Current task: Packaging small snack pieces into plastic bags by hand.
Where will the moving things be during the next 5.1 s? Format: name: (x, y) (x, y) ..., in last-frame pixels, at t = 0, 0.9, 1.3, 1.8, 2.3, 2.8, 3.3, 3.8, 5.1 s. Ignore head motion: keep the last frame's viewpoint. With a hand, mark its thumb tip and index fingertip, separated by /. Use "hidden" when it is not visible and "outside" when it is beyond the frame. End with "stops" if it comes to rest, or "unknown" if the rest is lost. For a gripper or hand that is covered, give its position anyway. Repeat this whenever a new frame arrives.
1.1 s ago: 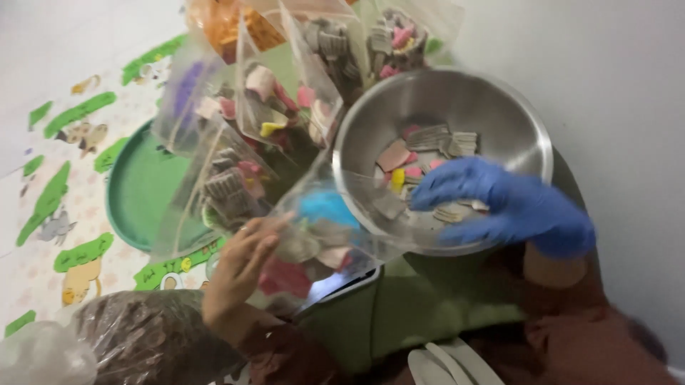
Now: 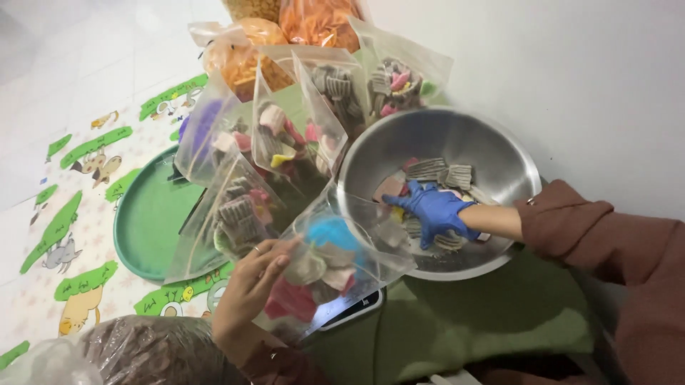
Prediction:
handful of yellow, pink and grey snack pieces: (405, 212) hidden hidden (407, 170) (382, 195) (354, 237) (347, 237) (356, 233) (363, 233)
handful of pink and grey snack pieces: hidden hidden hidden (425, 228) (425, 228) (425, 228) (459, 235) (453, 250) (386, 171)
left hand: (284, 261)/(300, 244) (289, 258)/(304, 238) (290, 258)/(307, 239) (294, 254)/(307, 238) (293, 251)/(308, 235) (289, 254)/(304, 240) (282, 258)/(294, 236) (290, 253)/(304, 234) (298, 248)/(312, 226)
right hand: (429, 245)/(381, 197) (426, 242)/(394, 239) (418, 229)/(400, 231) (383, 197)/(377, 164) (360, 214)/(364, 183) (396, 152)/(363, 177) (430, 234)/(425, 223) (427, 266)/(424, 252) (373, 166)/(383, 160)

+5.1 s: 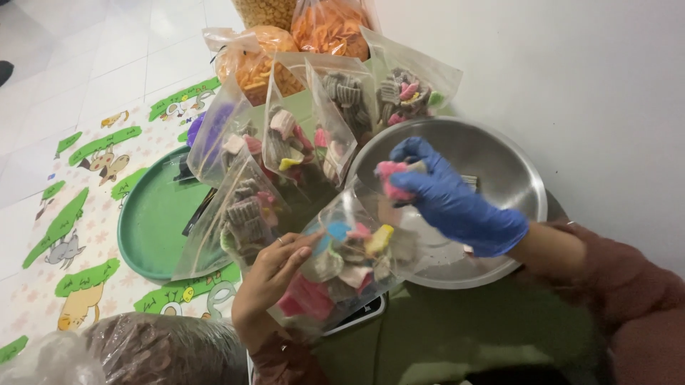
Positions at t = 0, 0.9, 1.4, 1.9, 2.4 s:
clear zip bag of mixed snack pieces: (337, 264) (341, 246) (333, 276) (347, 279) (338, 259)
left hand: (307, 251)/(321, 230) (298, 236)/(311, 219) (268, 291)/(279, 255) (306, 306)/(304, 273) (304, 325)/(300, 291)
right hand: (385, 173)/(395, 168) (431, 179)/(420, 147) (386, 261)/(376, 238) (405, 257)/(392, 248) (426, 243)/(407, 218)

